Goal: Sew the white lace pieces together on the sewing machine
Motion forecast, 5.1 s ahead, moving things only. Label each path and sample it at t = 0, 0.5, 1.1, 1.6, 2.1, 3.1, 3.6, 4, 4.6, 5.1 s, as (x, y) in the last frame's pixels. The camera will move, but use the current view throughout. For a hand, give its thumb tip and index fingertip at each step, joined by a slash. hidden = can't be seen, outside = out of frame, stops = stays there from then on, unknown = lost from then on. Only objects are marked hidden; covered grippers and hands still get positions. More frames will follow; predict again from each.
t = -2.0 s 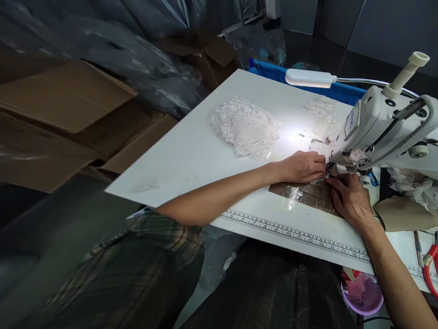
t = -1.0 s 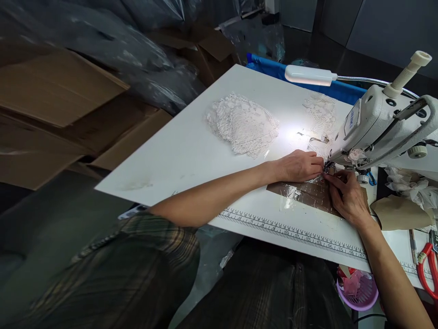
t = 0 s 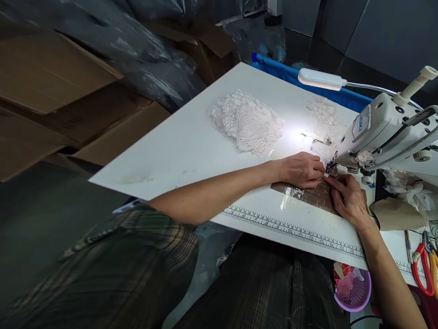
white lace piece: (321, 155) (322, 154) (322, 154) (323, 151) (325, 145) (322, 151) stops
white lace piece: hidden hidden hidden hidden (254, 127) (250, 127) (286, 179) (287, 179) (329, 216) (307, 192)
left hand: (320, 180)/(317, 180) (318, 182)/(316, 178) (318, 183)/(321, 172) (319, 183)/(321, 169) (319, 175)/(328, 162) (275, 142)/(269, 146) (292, 157)/(288, 160) (295, 158)/(292, 161) (337, 206)/(332, 206) (307, 169)/(302, 169)
right hand: (334, 186)/(322, 176) (331, 187)/(323, 176) (338, 184)/(333, 176) (346, 179)/(340, 177) (339, 186)/(334, 178) (335, 188)/(330, 180) (336, 186)/(331, 179) (336, 187)/(330, 179) (337, 204)/(320, 186) (331, 190)/(327, 182)

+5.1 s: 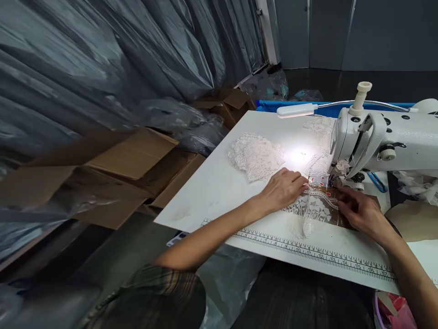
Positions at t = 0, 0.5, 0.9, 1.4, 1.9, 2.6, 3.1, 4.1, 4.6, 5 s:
white lace piece: (313, 207) (312, 210) (312, 212) (304, 198) (312, 192) stops
left hand: (308, 184)/(305, 185) (324, 199)/(324, 199) (326, 200)/(325, 196) (324, 186)/(320, 188) (319, 205)/(314, 205) (321, 196)/(320, 197) (320, 198)/(320, 201) (320, 197)/(318, 202) stops
right hand: (338, 201)/(333, 193) (343, 196)/(335, 192) (326, 201)/(325, 205) (315, 199)/(321, 197) (334, 195)/(324, 184) (338, 208)/(324, 206) (335, 211)/(321, 206) (347, 196)/(337, 192) (346, 196)/(335, 190) (336, 200)/(324, 190)

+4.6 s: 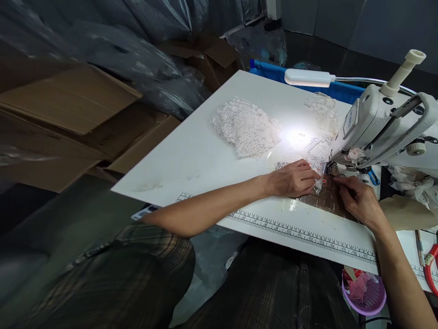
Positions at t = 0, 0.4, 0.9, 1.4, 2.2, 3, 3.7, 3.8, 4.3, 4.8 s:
white lace piece: (308, 176) (308, 177) (309, 177) (309, 176) (309, 176) (310, 176) (311, 175) (312, 174) (314, 172) (314, 169)
left hand: (314, 183)/(311, 187) (313, 183)/(310, 187) (314, 185)/(312, 186) (315, 187)/(313, 188) (316, 191)/(314, 178) (315, 191)/(312, 180) (317, 184)/(316, 177) stops
right hand: (340, 186)/(329, 179) (329, 188)/(318, 177) (333, 187)/(322, 176) (335, 188)/(323, 180) (330, 195)/(317, 189) stops

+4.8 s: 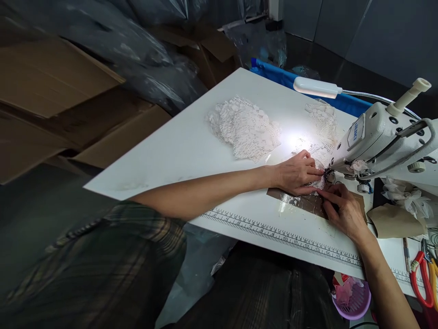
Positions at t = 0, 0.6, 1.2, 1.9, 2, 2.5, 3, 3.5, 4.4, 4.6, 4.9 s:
white lace piece: (312, 175) (312, 175) (312, 177) (313, 177) (312, 177) (312, 178) (310, 182) (308, 187) stops
left hand: (317, 189)/(316, 183) (316, 190)/(316, 184) (315, 189)/(319, 185) (317, 188)/(319, 183) (316, 188)/(320, 183) (315, 189)/(320, 185) (307, 202)/(312, 194) (314, 198)/(311, 200) stops
right hand: (325, 199)/(314, 192) (326, 200)/(313, 191) (324, 200)/(313, 190) (327, 199)/(316, 189) (326, 199)/(316, 190) (329, 197)/(318, 188) (329, 197)/(320, 184) (331, 203)/(317, 198) (328, 207)/(314, 200) (336, 200)/(322, 191) (329, 204)/(314, 197)

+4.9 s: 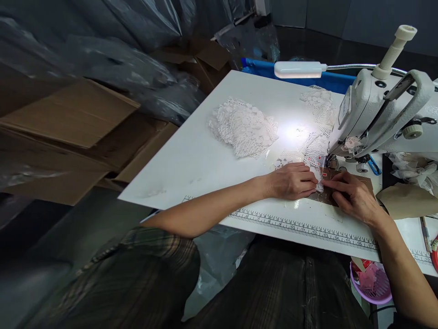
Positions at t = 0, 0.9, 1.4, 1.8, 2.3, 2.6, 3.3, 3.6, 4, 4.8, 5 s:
white lace piece: (309, 176) (310, 176) (314, 163) (315, 159) (315, 156) (316, 152) (316, 152) (316, 150) (315, 147) stops
left hand: (317, 188)/(312, 189) (317, 183)/(317, 176) (319, 177)/(322, 173) (317, 176)/(323, 171) (318, 175)/(324, 171) (318, 175)/(324, 170) (319, 174)/(321, 171) (320, 171)/(323, 167) (321, 167)/(322, 161) (324, 162)/(323, 165) (322, 170)/(322, 172)
right hand: (334, 190)/(317, 185) (330, 192)/(314, 187) (331, 188)/(317, 182) (330, 188)/(317, 179) (330, 188)/(316, 179) (331, 187)/(317, 179) (330, 186)/(317, 179) (331, 184)/(319, 174) (334, 179)/(324, 168) (328, 182)/(321, 171) (328, 184)/(320, 175)

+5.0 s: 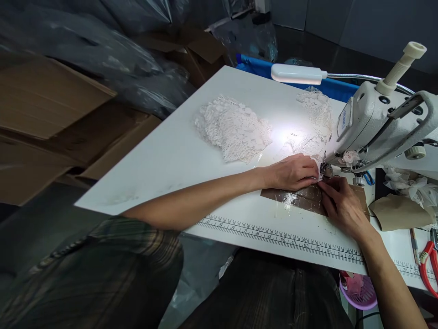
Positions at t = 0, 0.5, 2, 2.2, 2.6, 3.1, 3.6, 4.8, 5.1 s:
white lace piece: (309, 152) (310, 152) (310, 146) (310, 144) (307, 143) (306, 144) (309, 149) stops
blue thread snips: (369, 178) (369, 178) (353, 184) (343, 191) (325, 173) (320, 171) hidden hidden hidden
left hand: (317, 179)/(316, 180) (316, 177)/(317, 179) (321, 175)/(322, 167) (321, 174)/(325, 160) (320, 171)/(324, 157) (314, 169)/(324, 155) (314, 181)/(315, 181) (311, 185)/(313, 183) (309, 185)/(311, 182)
right hand: (322, 194)/(314, 183) (323, 195)/(313, 185) (354, 179)/(356, 192) (335, 189)/(338, 188) (327, 176)/(329, 177) (321, 172)/(325, 175) (342, 182)/(336, 182) (324, 189)/(316, 179) (323, 188)/(317, 176)

